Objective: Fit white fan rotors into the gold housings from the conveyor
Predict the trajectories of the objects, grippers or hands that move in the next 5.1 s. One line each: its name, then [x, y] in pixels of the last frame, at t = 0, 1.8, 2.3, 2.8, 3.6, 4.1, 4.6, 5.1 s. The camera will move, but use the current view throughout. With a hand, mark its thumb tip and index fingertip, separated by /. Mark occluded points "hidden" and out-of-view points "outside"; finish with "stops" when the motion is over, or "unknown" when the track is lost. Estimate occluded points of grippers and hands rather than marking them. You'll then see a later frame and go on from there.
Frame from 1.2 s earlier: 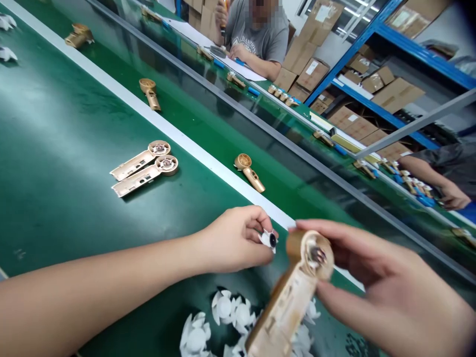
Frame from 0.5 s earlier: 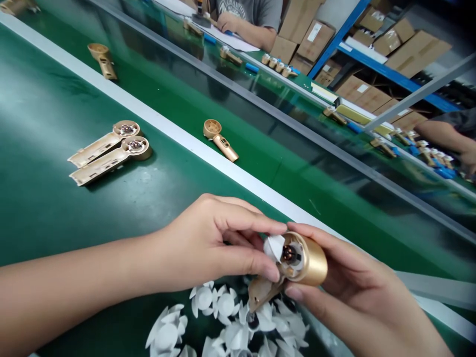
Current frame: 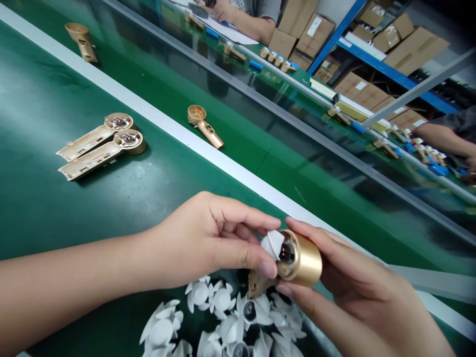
gold fan housing: [292, 262] [273, 170] stops
gold fan housing: [103, 156] [103, 156] [103, 156] [103, 156] [103, 156] [103, 156] [207, 228] [267, 283]
white fan rotor: hidden [225, 249] [225, 249] [261, 259] [268, 272] [245, 210] [232, 173] [269, 250]
right hand: [284, 275]/[285, 226] [378, 324]/[361, 318] [346, 307]/[350, 307] [323, 324]/[323, 352] [295, 298]/[278, 297] [107, 144]/[124, 124] [244, 217]/[232, 161] [284, 300]/[282, 274]

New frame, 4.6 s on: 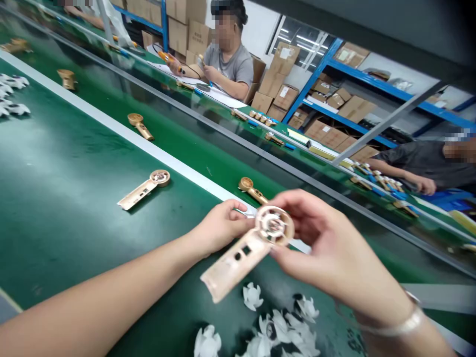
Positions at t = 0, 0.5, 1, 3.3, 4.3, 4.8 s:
gold fan housing: [249, 251] [275, 292] [281, 287] [275, 203] stops
white fan rotor: [248, 212] [283, 266] [284, 269] hidden hidden hidden
white fan rotor: hidden hidden hidden [266, 258] [290, 277] [262, 227]
left hand: [259, 212]/[257, 210] [296, 295]/[301, 257] [295, 295]/[306, 260] [270, 273]/[268, 248] [304, 308]/[290, 266] unknown
right hand: [270, 242]/[264, 214] [298, 301]/[294, 279] [291, 296]/[304, 296] [368, 337]/[360, 341] [300, 287]/[294, 286] [165, 192]/[159, 173]

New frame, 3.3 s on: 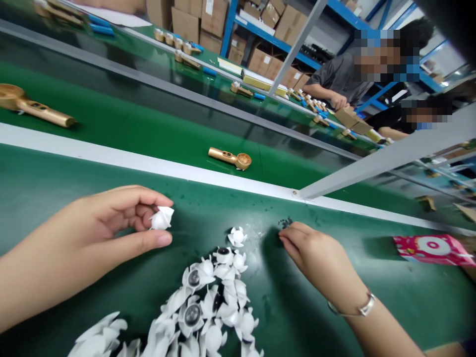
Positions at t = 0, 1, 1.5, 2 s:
gold fan housing: outside outside outside [22, 225]
white fan rotor: [161, 218] [143, 239] [85, 183] [28, 129]
left hand: [167, 234]/[165, 205] [152, 274]/[148, 223] unknown
right hand: [286, 236]/[282, 241] [175, 241]/[157, 246] outside unknown

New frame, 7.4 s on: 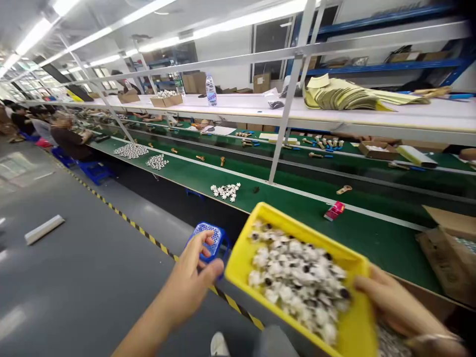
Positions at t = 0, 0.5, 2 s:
yellow plastic bin: [299, 278] [197, 178] [200, 164]
heap of white fan rotors: [297, 278] [199, 179] [221, 175]
left hand: [215, 261]/[215, 251] [185, 170]/[184, 171] [201, 162]/[199, 163]
right hand: [323, 262]/[320, 256] [221, 182]/[220, 184] [219, 170]/[219, 169]

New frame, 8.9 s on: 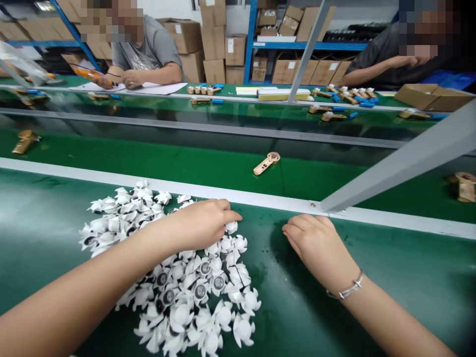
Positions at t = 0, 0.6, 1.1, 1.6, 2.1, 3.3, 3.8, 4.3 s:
gold fan housing: [266, 164] [266, 164] [266, 164] [266, 164] [221, 159] [221, 196] [241, 185] [262, 177]
white fan rotor: [231, 226] [234, 225] [232, 210] [224, 201] [175, 156] [204, 179] [234, 171] hidden
left hand: [224, 225]/[241, 221] [224, 229]/[238, 230] [239, 226]/[234, 203] [234, 214]/[228, 197] [175, 154]/[180, 150] [199, 197]/[212, 168] [192, 200]/[209, 165] [206, 210]/[212, 209]
right hand: [289, 230]/[287, 238] [260, 191]/[258, 201] [246, 208]/[244, 217] [248, 220]/[228, 212] [218, 151]/[219, 145] [215, 200]/[216, 168] [236, 177]/[242, 157] [274, 205]/[273, 204]

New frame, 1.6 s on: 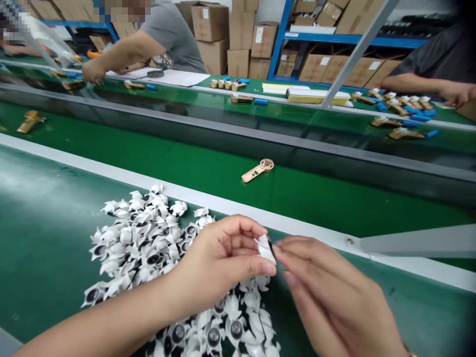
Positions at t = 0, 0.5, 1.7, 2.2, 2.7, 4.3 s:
gold fan housing: [257, 171] [243, 168] [255, 247] [277, 219] [295, 201] [295, 201]
white fan rotor: [266, 249] [211, 186] [248, 224] [272, 199] hidden hidden
white fan rotor: hidden hidden hidden hidden [226, 232] [249, 261]
left hand: [282, 277]/[268, 241] [213, 186]/[216, 175] [239, 247]/[260, 210] [223, 238]/[246, 192] [227, 234]/[234, 231] [253, 280]/[261, 246]
right hand: [295, 279]/[273, 269] [245, 162]/[246, 154] [259, 253]/[264, 209] [276, 210]/[282, 181] [310, 240]/[306, 236] [262, 257]/[257, 268]

